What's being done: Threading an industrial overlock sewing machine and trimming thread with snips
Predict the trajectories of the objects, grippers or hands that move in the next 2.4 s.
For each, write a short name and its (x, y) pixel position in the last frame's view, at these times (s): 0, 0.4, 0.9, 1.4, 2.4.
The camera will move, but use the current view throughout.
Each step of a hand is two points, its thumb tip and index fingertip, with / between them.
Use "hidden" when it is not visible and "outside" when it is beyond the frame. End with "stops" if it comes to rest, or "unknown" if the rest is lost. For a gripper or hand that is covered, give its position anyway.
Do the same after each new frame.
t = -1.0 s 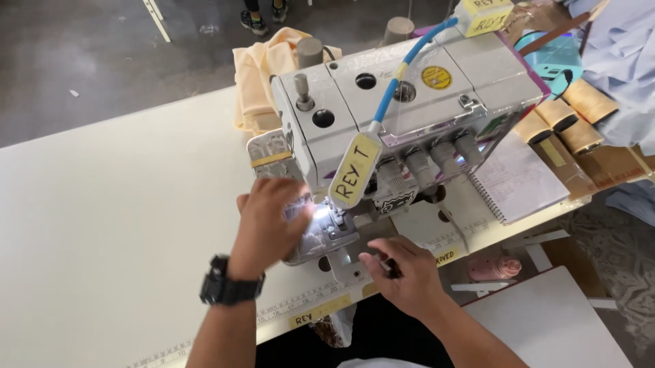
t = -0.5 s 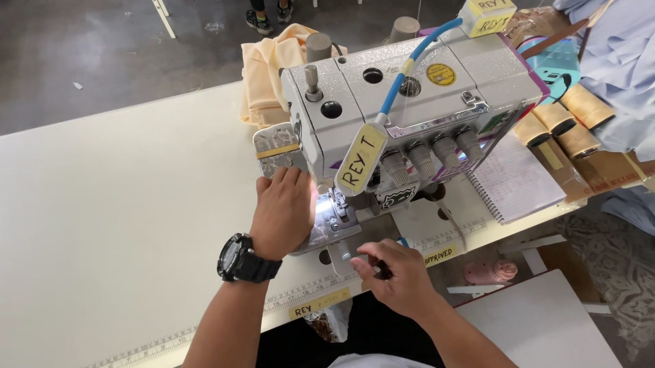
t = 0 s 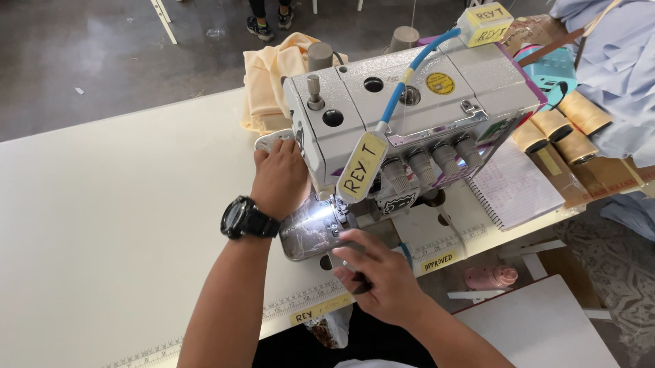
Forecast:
black thread snips: (359, 281) (335, 291) (346, 290) (356, 288) (335, 277)
left hand: (294, 170)/(299, 171) (307, 151)/(307, 152) (235, 158)/(243, 162) (289, 188)/(278, 202) (287, 142)/(285, 149)
right hand: (340, 272)/(339, 256) (320, 288)/(314, 263) (331, 288)/(323, 266) (338, 284)/(329, 259) (321, 276)/(313, 242)

